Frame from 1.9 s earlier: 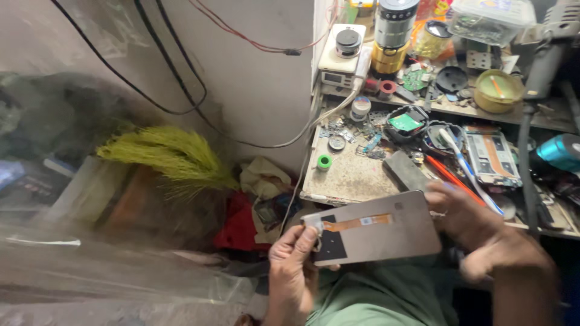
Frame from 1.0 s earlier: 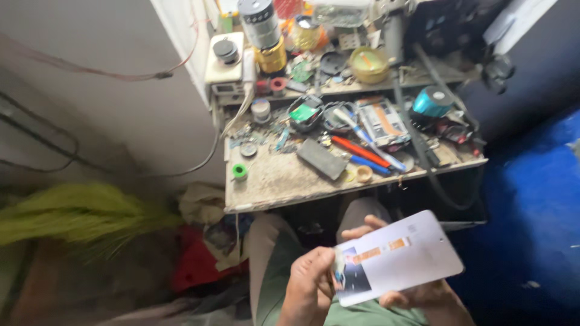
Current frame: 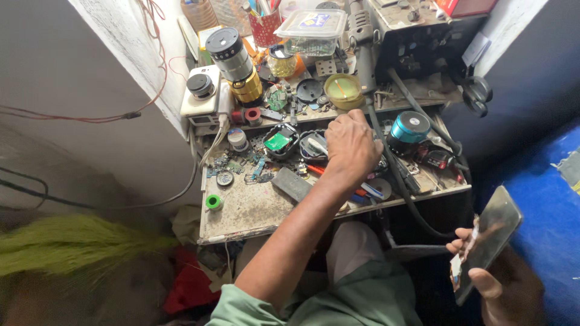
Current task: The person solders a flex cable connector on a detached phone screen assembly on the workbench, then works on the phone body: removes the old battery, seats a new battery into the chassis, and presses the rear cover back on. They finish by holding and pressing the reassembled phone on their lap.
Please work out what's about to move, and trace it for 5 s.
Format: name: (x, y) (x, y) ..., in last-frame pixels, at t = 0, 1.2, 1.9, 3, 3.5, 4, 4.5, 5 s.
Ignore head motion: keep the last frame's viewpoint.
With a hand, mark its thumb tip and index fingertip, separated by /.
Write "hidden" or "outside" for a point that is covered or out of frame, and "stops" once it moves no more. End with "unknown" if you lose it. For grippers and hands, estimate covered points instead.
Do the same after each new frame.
phone screen assembly with flex cable: (488, 243) (490, 234) (360, 232) (301, 255) (296, 262) (292, 278) (285, 271) (272, 273)
open phone chassis: (375, 161) hidden (284, 208) (265, 228) (258, 242) (255, 257) (247, 258) (239, 266)
left hand: (378, 140)/(349, 118) (393, 160)/(345, 118) (273, 236)/(298, 193) (281, 283)/(273, 217) (282, 294)/(271, 225) (225, 267)/(266, 230) (223, 283)/(261, 233) (225, 303)/(262, 231)
right hand: (472, 261)/(478, 229) (477, 248)/(486, 222) (364, 278)/(363, 224) (313, 288)/(327, 208) (297, 303)/(318, 220) (288, 317)/(310, 238) (284, 312)/(305, 241) (286, 313)/(300, 242)

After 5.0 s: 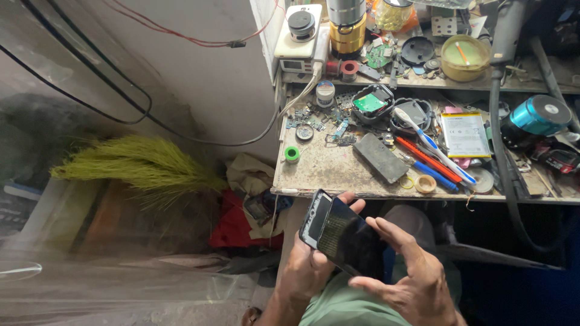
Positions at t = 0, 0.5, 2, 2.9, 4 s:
phone screen assembly with flex cable: (351, 241) (340, 245) hidden hidden hidden
open phone chassis: (319, 225) (321, 253) (342, 252) (373, 264) (368, 258)
left hand: (317, 258)/(344, 196) (327, 281)/(357, 206) (300, 252)/(292, 239) (344, 270)/(360, 236) (359, 264)/(358, 243)
right hand: (353, 282)/(382, 217) (348, 289)/(364, 232) (394, 254)/(391, 241) (411, 241)/(406, 217) (394, 260)/(386, 249)

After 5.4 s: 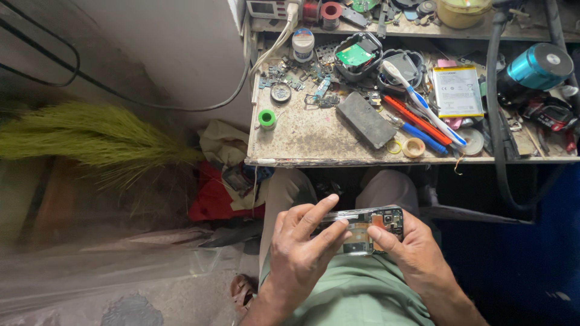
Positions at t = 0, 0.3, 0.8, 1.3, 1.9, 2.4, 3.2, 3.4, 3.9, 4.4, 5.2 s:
open phone chassis: (355, 231) (357, 233) (355, 233) (357, 234) (349, 240) (350, 248) (346, 239) (335, 235) (327, 227) (325, 226) (323, 205)
white phone battery with yellow edges: (457, 91) (457, 91) (457, 91) (457, 91) (457, 91) (457, 91) (457, 91) (457, 91) (457, 91) (456, 87) (349, 225)
left hand: (347, 239)/(342, 222) (350, 243)/(346, 225) (346, 244)/(343, 226) (346, 247)/(344, 229) (335, 251)/(326, 210) (349, 236)/(350, 232) (341, 226)/(339, 228) (328, 220)/(329, 222) (318, 214)/(320, 213) (316, 211)/(320, 207) (315, 207)/(324, 195)
right hand: (375, 231)/(370, 225) (373, 231)/(372, 227) (372, 232)/(370, 227) (370, 230)/(375, 227) (369, 221)/(368, 214) (360, 218)/(354, 208) (397, 170)/(399, 156) (443, 104)/(476, 94) (435, 108)/(488, 76) (457, 80)/(475, 70) (372, 224)/(365, 195)

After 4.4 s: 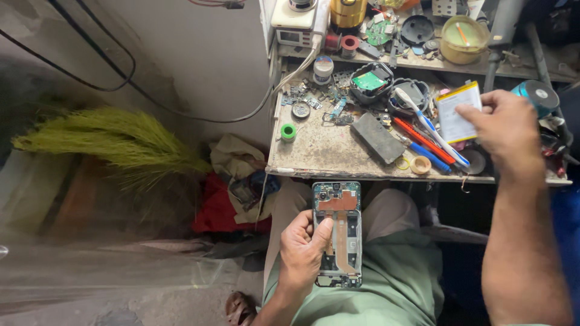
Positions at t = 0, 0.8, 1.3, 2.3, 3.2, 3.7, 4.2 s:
open phone chassis: (337, 235) (336, 215) (342, 217) (338, 217) (352, 234) (349, 236) (345, 235)
white phone battery with yellow edges: (459, 112) (366, 231) (351, 234) (348, 234) (356, 252) (355, 253) (351, 252)
left hand: (329, 221)/(332, 217) (329, 216)/(336, 207) (330, 221)/(336, 206) (330, 224)/(329, 205) (337, 225)/(343, 223) (339, 228)/(341, 220) (336, 228)/(335, 219)
right hand: (458, 108)/(474, 101) (383, 234)/(376, 207) (363, 236)/(366, 205) (369, 255)/(362, 228) (366, 222)/(359, 216) (365, 225)/(356, 214) (361, 228)/(353, 214)

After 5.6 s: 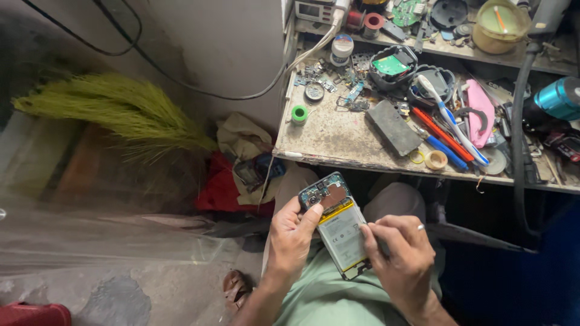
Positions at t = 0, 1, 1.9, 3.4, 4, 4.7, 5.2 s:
open phone chassis: (333, 221) (323, 235) (339, 238) (340, 242) stops
white phone battery with yellow edges: (345, 237) (349, 151) (349, 157) stops
left hand: (320, 207)/(327, 199) (305, 207)/(312, 194) (327, 255)/(324, 226) (323, 249)/(316, 238) (326, 249)/(319, 238) (323, 253)/(317, 239) (325, 255)/(319, 241)
right hand: (363, 229)/(371, 228) (372, 148)/(374, 136) (366, 236)/(354, 224) (358, 244)/(354, 236) (358, 241)/(360, 239) stops

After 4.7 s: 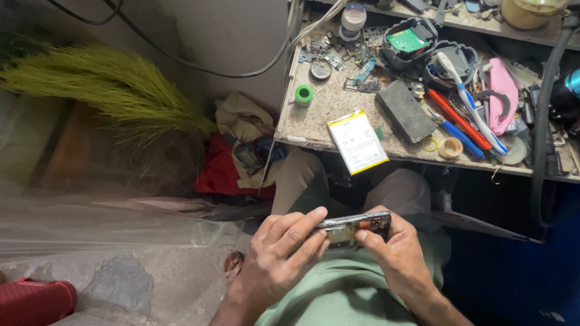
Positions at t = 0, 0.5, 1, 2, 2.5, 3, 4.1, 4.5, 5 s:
open phone chassis: (344, 230) (345, 234) (341, 230) (347, 234) (346, 234) (347, 241) (358, 246) stops
left hand: (326, 244)/(320, 230) (329, 246)/(323, 233) (325, 243)/(320, 228) (338, 225)/(337, 224) (342, 218)/(337, 225) (346, 229)/(344, 221) (353, 250)/(354, 235) (347, 247)/(346, 241) (351, 250)/(342, 246)
right hand: (359, 234)/(360, 228) (361, 232)/(362, 230) (357, 227)/(358, 224) (358, 213)/(358, 206) (355, 214)/(357, 207) (361, 218)/(354, 207) (370, 230)/(359, 220) (367, 231)/(359, 220) (367, 241)/(362, 224)

